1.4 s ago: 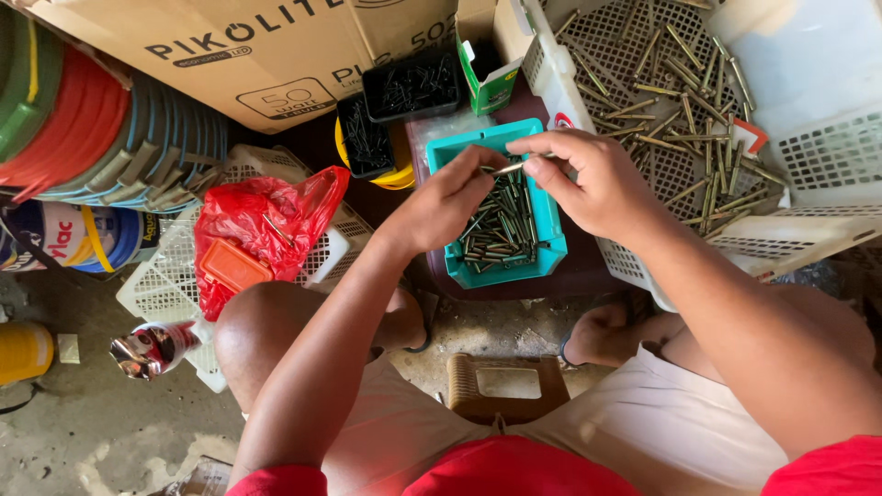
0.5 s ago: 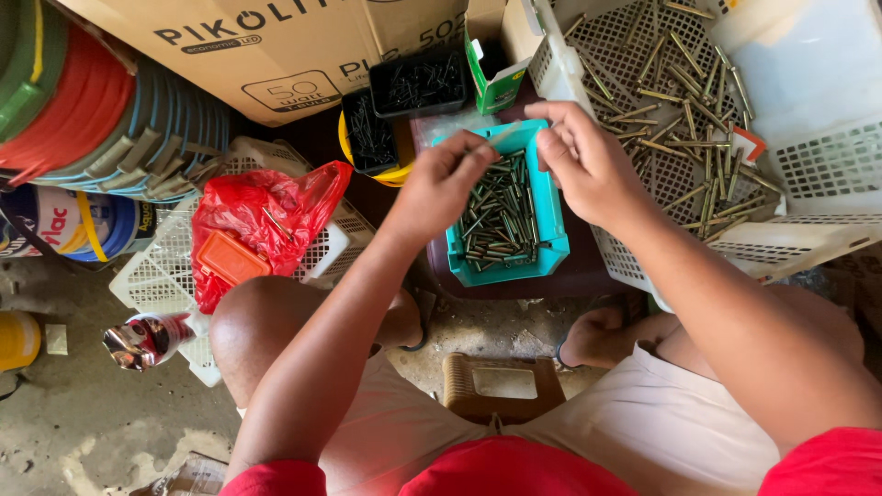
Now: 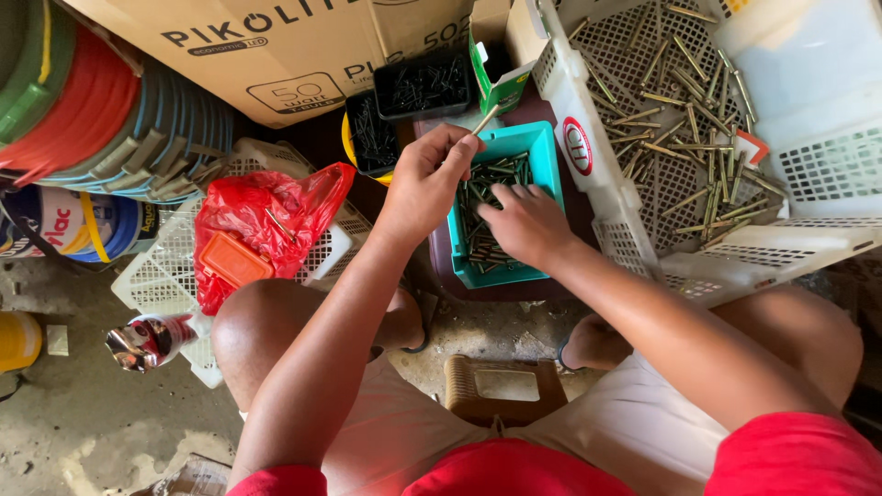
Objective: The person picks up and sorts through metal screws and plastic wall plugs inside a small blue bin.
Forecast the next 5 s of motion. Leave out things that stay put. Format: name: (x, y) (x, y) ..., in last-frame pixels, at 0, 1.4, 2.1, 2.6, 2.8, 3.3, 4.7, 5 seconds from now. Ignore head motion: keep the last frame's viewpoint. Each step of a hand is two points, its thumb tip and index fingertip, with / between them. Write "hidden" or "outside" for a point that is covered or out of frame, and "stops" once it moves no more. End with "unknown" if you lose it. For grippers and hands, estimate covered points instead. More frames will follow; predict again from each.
brass-coloured anchor bolt: (481, 124) (525, 150) (522, 169) (490, 130) (496, 136) (496, 142) (509, 164) (513, 170)
metal anchor sleeve: hidden (563, 135) (536, 165) (497, 124) (501, 132) (501, 139) hidden hidden
left hand: (469, 141)/(483, 146) (498, 157)/(511, 165) (513, 171)/(519, 182) (473, 138)/(485, 148) (478, 142)/(488, 154) (480, 148)/(488, 159) (493, 165)/(504, 175) (497, 169)/(505, 182)
right hand: (487, 216)/(484, 212) (568, 144)/(562, 130) (516, 178)/(511, 161) (517, 245)/(527, 249) (522, 272)/(526, 276) (518, 279)/(526, 287) (549, 153)/(545, 159) (542, 165)/(540, 173)

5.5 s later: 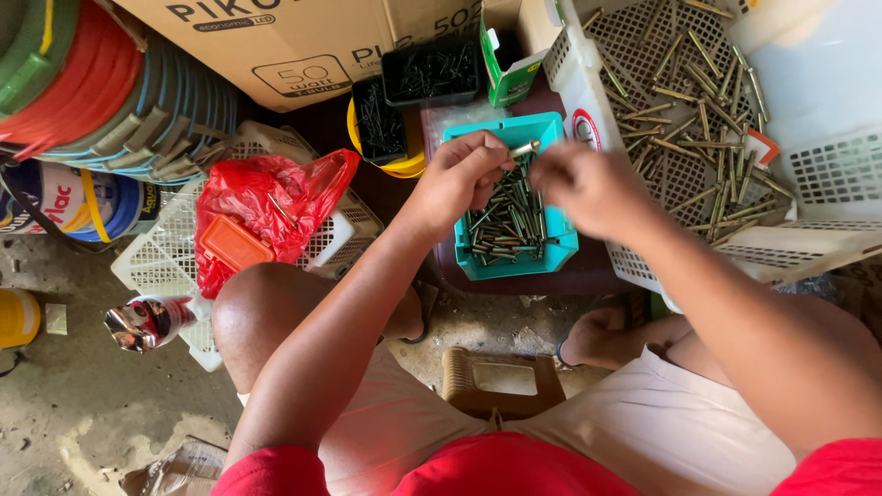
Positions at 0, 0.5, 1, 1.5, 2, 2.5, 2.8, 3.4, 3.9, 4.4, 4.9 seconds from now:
brass-coloured anchor bolt: (518, 152) (515, 150) (514, 150) (515, 148) (523, 154) (524, 165) (524, 162) (527, 162) (537, 159) (555, 147) (552, 148)
small metal nut: hidden hidden hidden hidden (564, 150) (555, 163) (556, 159) (558, 161) (570, 159) (590, 146) (585, 148)
left hand: (502, 153)/(510, 165) (496, 153)/(505, 163) (497, 151)/(506, 162) (495, 152)/(504, 162) (505, 154)/(513, 162) (519, 171)/(516, 173) (515, 170)/(513, 168) (522, 170)/(515, 162) (529, 167)/(526, 162) (551, 156)/(548, 149) (546, 156)/(542, 150)
right hand: (537, 174)/(533, 176) (481, 287)/(518, 285) (498, 285)/(514, 283) (545, 172)/(535, 165) (571, 153)/(564, 136) (561, 147)/(559, 163) (567, 139)/(562, 154) (562, 137)/(557, 157) (593, 120)/(571, 176) (611, 116)/(593, 162) (616, 114)/(580, 169)

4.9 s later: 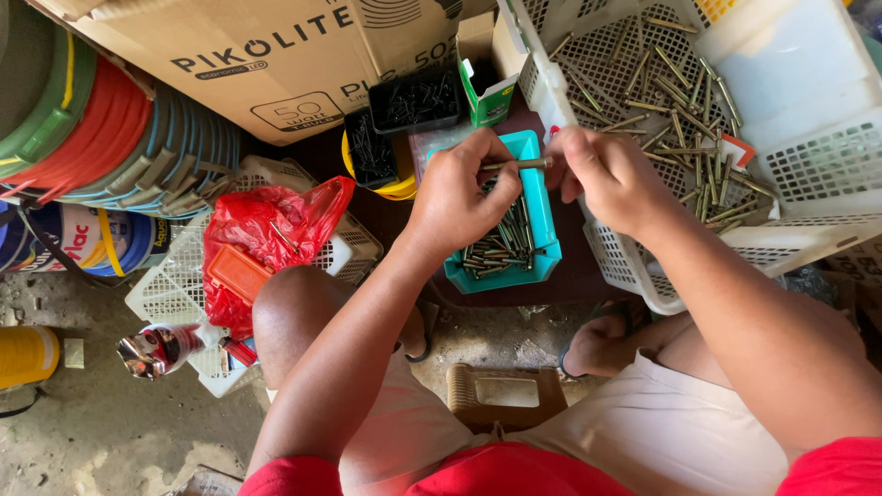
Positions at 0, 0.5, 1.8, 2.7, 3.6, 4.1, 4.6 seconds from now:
brass-coloured anchor bolt: hidden hidden hidden hidden (476, 194) (461, 150) (461, 133)
left hand: (512, 171)/(509, 167) (516, 172)/(514, 169) (475, 187)/(467, 176) (474, 191)/(466, 182) (461, 192)/(462, 192) (441, 181)/(442, 175) (446, 171)/(444, 163)
right hand: (570, 130)/(548, 182) (542, 157)/(543, 171) (507, 241)/(507, 231) (479, 233)/(480, 239) (491, 193)/(491, 195) (516, 144)/(510, 146) (508, 201)/(509, 197)

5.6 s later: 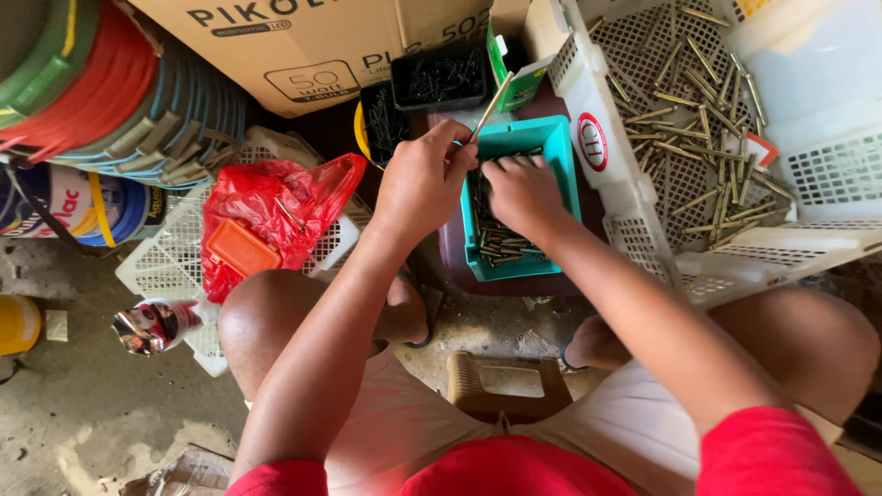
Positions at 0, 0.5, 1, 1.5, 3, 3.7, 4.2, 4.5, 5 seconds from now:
brass-coloured anchor bolt: (491, 107) (491, 98) (527, 130) (543, 152) (543, 149) (518, 121) (513, 121) (513, 122) (524, 131)
metal anchor sleeve: hidden hidden (567, 122) (586, 118) (550, 142) hidden hidden hidden hidden
left hand: (473, 150)/(472, 143) (477, 145)/(494, 143) (499, 167)/(511, 175) (509, 181)/(518, 193) (529, 163)/(544, 171) (498, 140)/(514, 146) (493, 138)/(506, 144) (491, 140)/(506, 147) (498, 143)/(508, 158)
right hand: (494, 186)/(489, 174) (491, 176)/(489, 182) (583, 107)/(579, 103) (604, 105)/(602, 102) (542, 132)/(531, 151) (518, 212)/(521, 210) (515, 208)/(520, 210) (504, 173)/(508, 174) (586, 101)/(598, 70)

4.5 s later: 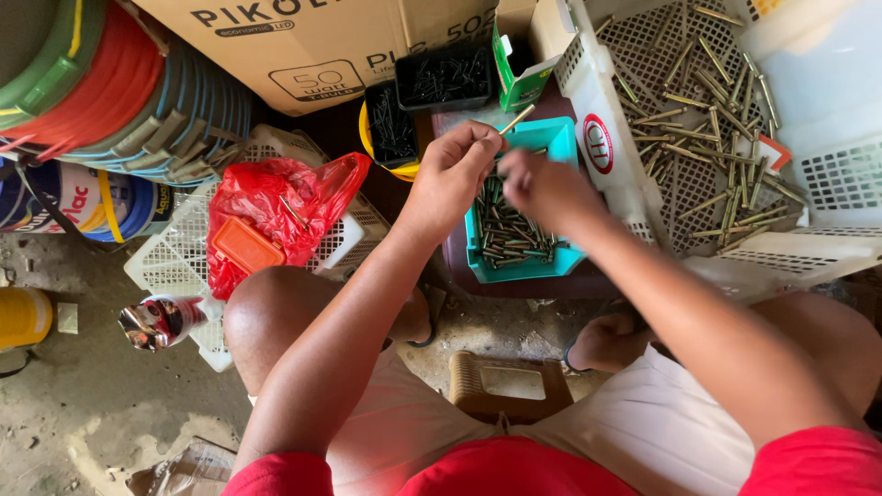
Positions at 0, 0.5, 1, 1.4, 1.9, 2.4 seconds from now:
brass-coloured anchor bolt: (514, 123) (525, 132) (515, 153) (526, 145) (510, 126) (512, 129)
metal anchor sleeve: hidden (566, 108) (539, 136) (536, 138) (515, 121) (517, 124)
left hand: (492, 141)/(507, 147) (498, 144)/(508, 159) (501, 142)/(511, 155) (517, 148)/(516, 168) (493, 134)/(505, 152) (493, 137)/(501, 155)
right hand: (505, 173)/(510, 174) (589, 102)/(601, 70) (537, 145)/(544, 112) (530, 151)/(540, 104) (531, 237)/(539, 237) (529, 240)/(533, 251)

